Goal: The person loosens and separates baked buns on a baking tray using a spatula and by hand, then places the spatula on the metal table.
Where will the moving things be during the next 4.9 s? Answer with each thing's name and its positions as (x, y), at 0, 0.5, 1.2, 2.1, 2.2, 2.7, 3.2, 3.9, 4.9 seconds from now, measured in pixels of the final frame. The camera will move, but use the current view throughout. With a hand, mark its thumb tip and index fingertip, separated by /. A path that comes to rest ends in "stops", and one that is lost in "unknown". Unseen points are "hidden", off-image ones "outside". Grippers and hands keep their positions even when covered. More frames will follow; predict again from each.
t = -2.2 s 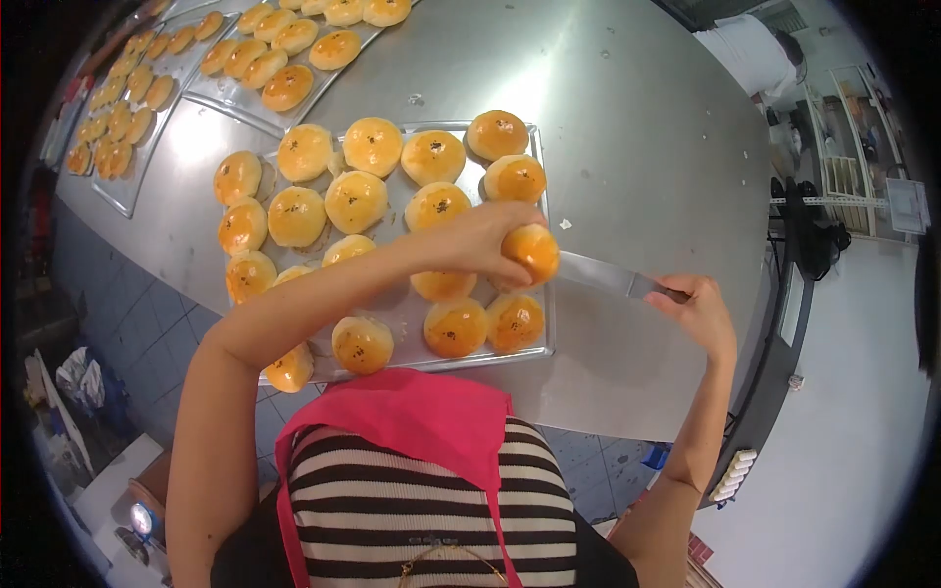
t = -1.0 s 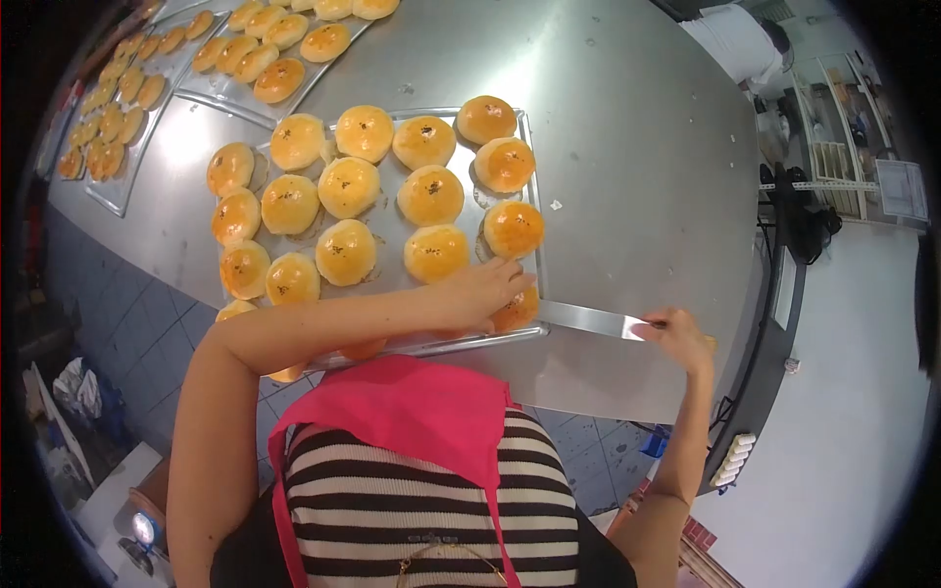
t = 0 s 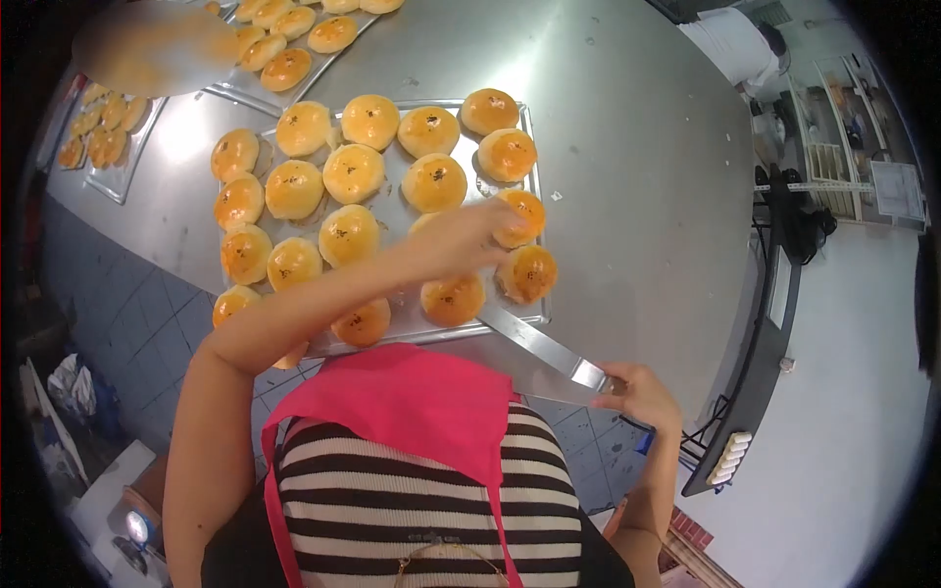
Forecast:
metal spatula with wooden handle: (570, 365) (565, 363) (555, 360) (526, 349) (518, 338) (509, 313) (494, 310) (500, 316) (497, 265)
golden bun: (432, 229) (432, 229) (432, 229) (437, 242) (439, 241) (435, 241) (415, 247) (412, 255) (410, 257)
left hand: (503, 260)/(520, 221) (414, 305)/(422, 270) (432, 335)/(436, 288) (398, 254)/(407, 220) (404, 250)/(416, 215) (403, 248)/(412, 223) (416, 269)/(429, 216) (410, 258)/(418, 221) (412, 202)/(411, 199)
right hand: (595, 403)/(597, 370) (589, 399)/(590, 359) (579, 403)/(581, 359) (554, 405)/(558, 364) (539, 383)/(543, 341) (531, 374)/(537, 327) (518, 366)/(521, 317) (527, 367)/(532, 318) (506, 325)/(515, 277)

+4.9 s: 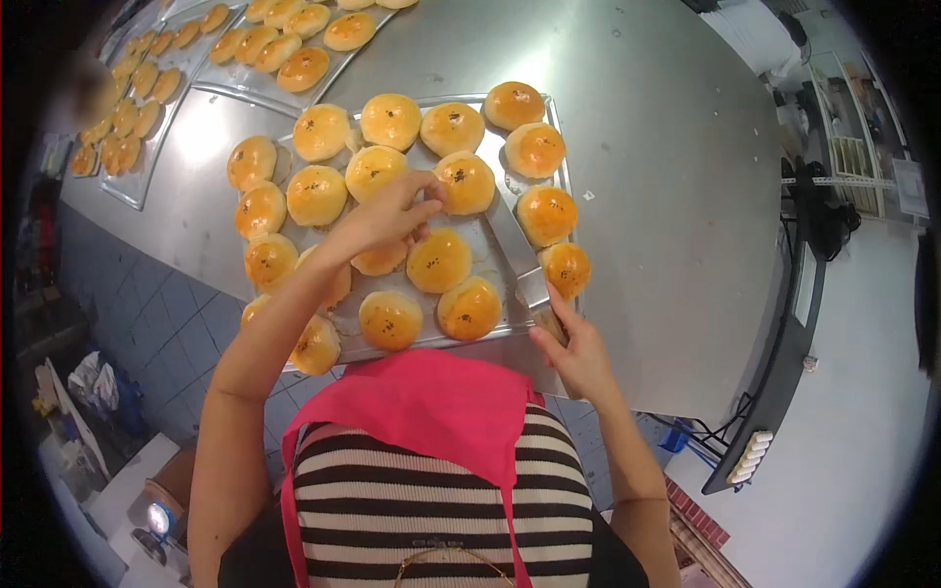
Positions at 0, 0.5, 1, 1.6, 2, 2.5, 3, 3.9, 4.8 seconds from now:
metal spatula with wooden handle: (526, 270) (514, 273) (511, 285) (517, 278) (497, 257) (505, 233) (550, 252) (604, 166) (605, 186)
baking tray of spaced buns: (412, 229) (412, 229) (412, 229) (412, 229) (412, 229) (412, 229) (412, 229) (412, 229) (392, 213)
golden bun: (463, 182) (460, 182) (440, 189) stops
left hand: (438, 207)/(437, 204) (441, 207)/(440, 207) (415, 203)/(406, 171) (443, 151)/(452, 124) (473, 127)/(468, 116) (452, 152)/(455, 114) (469, 143)/(465, 110) (215, 281)/(213, 276) (242, 277)/(260, 293)
right hand: (535, 332)/(545, 282) (529, 340)/(536, 291) (528, 350)/(538, 295) (531, 340)/(538, 298) (502, 295)/(509, 261) (512, 293)/(529, 250) (565, 325)/(575, 278) (607, 226)/(627, 200) (599, 235)/(619, 218)

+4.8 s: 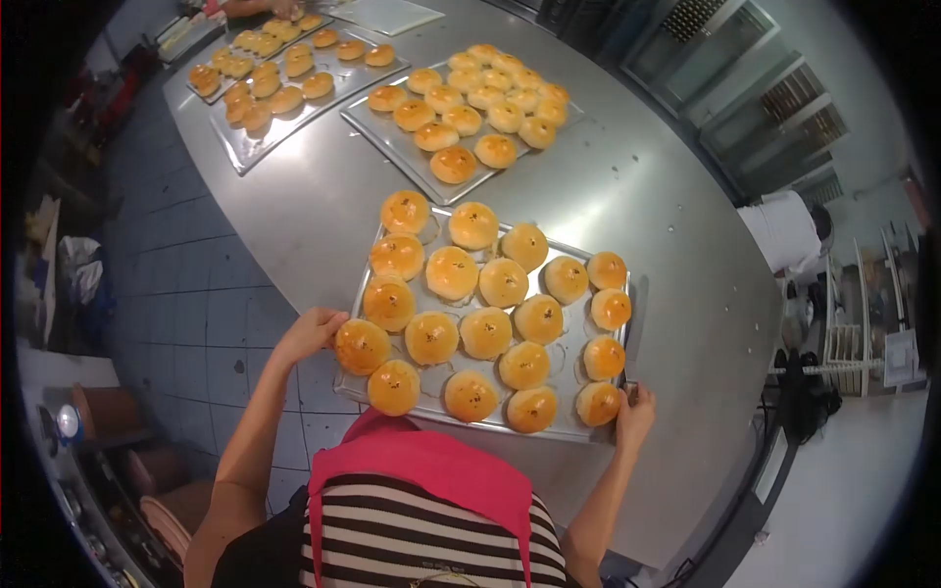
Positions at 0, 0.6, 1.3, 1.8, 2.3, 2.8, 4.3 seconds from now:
left hand: (345, 310)/(349, 331) (455, 302)/(472, 257) (486, 256)/(499, 250) (488, 245)/(494, 237) (489, 258)/(492, 249) (493, 248)/(491, 246) (292, 245)/(312, 225)

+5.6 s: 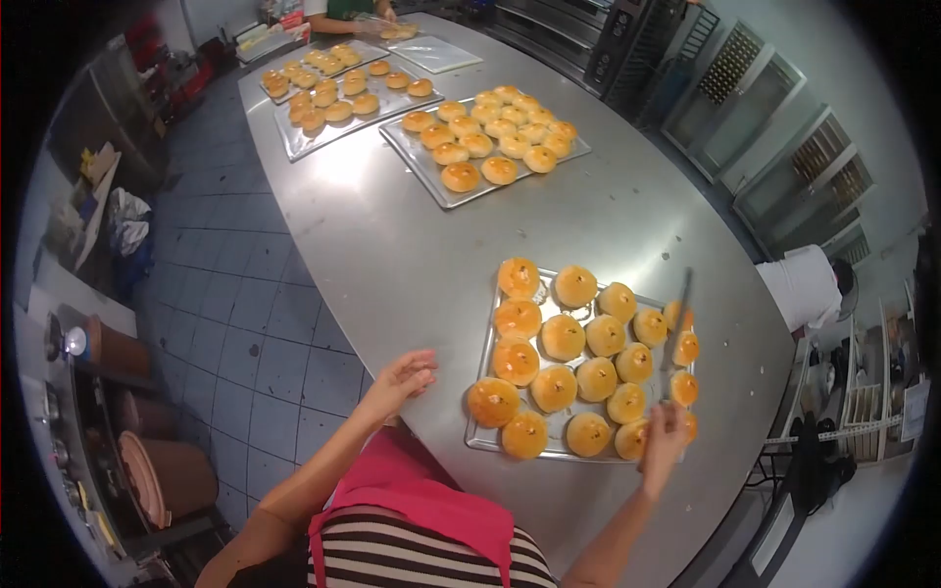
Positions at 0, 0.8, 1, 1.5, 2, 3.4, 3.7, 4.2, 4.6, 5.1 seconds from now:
metal spatula with wooden handle: (670, 357) (363, 247) (370, 240) (366, 209) stops
partly filled baking tray of buns: (350, 103) (350, 103) (350, 103) (350, 103) (350, 103) (344, 104) (347, 102) (386, 88) stops
baking tray of crowded buns: (490, 143) (490, 143) (490, 143) (490, 143) (490, 143) (490, 143) (490, 143) (490, 143) (506, 164) (489, 152)
left hand: (428, 374)/(432, 353) (227, 292)/(236, 288) (231, 270)/(240, 266) (246, 215)/(253, 213) (268, 138)/(269, 142) (273, 117)/(279, 109) (286, 97)/(291, 92) (399, 122)/(407, 122) (402, 122)/(407, 131) (391, 119)/(394, 126)
right hand: (657, 408)/(663, 401) (356, 277)/(369, 259) (366, 265)/(377, 249) (356, 162)/(367, 156) (362, 127)/(373, 130) (359, 107)/(377, 113) (404, 108)/(425, 108) (487, 197)/(506, 205) (483, 195)/(498, 200) (484, 190)/(496, 198)

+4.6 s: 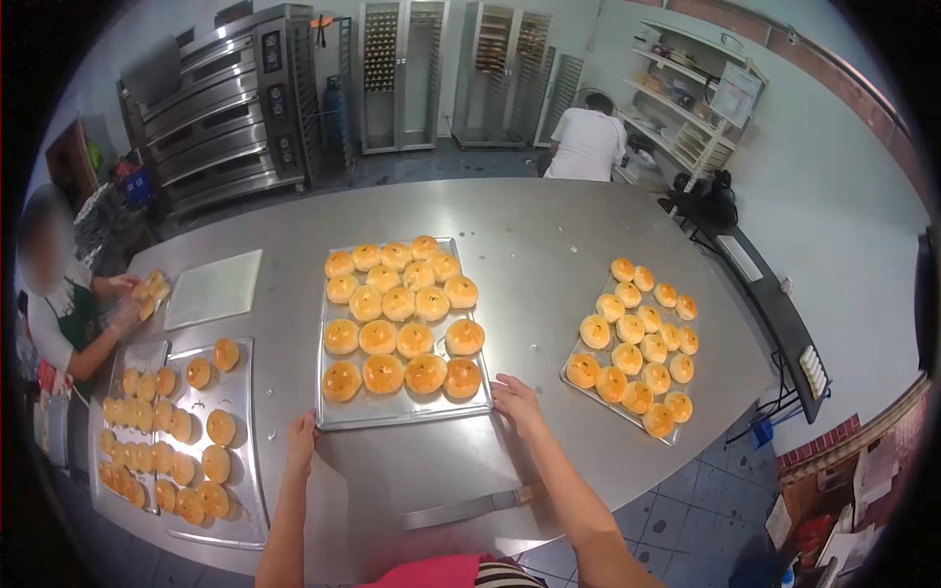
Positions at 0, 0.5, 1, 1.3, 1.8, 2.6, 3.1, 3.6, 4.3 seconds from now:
metal spatula with wooden handle: (482, 506) (482, 506) (482, 506) (482, 506) (530, 449) (578, 440) (722, 369) (710, 345) (712, 328)
baking tray of spaced buns: (635, 351) (635, 351) (635, 351) (635, 351) (635, 351) (635, 351) (635, 351) (631, 331) (640, 332)
baking tray of crowded buns: (400, 331) (389, 337) (382, 343) (383, 356) stops
left hand: (310, 413)/(318, 413) (305, 425)/(310, 426) (319, 448)/(312, 446) (325, 433)/(311, 403) (422, 425)/(415, 400) (423, 438)/(418, 420) (566, 363)/(557, 352) (578, 320)/(569, 312) (604, 350)/(591, 346)
right hand: (494, 389)/(495, 376) (499, 387)/(498, 378) (490, 385)/(489, 372) (504, 405)/(507, 378) (546, 457)/(536, 435) (616, 450)/(620, 433) (708, 376)/(710, 374) (701, 361)/(698, 363) (709, 345)/(707, 348)

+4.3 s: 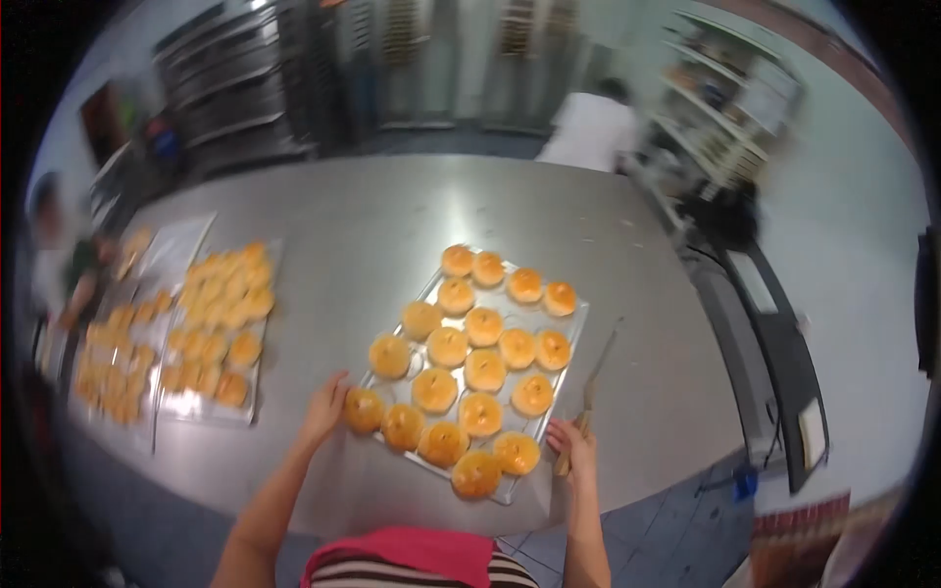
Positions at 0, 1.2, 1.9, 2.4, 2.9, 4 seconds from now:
metal spatula with wooden handle: (588, 394) (615, 367) (596, 375) stops
baking tray of spaced buns: (469, 370) (423, 347) stops
left hand: (342, 386)/(345, 375) (301, 527)/(284, 511) (306, 525)/(282, 509) (300, 526)/(280, 510) (300, 527)/(280, 511) (310, 527)/(287, 512)
right hand: (564, 421)/(565, 422) (625, 395)/(634, 386) (623, 398)/(629, 393) (654, 414)/(675, 399) stops

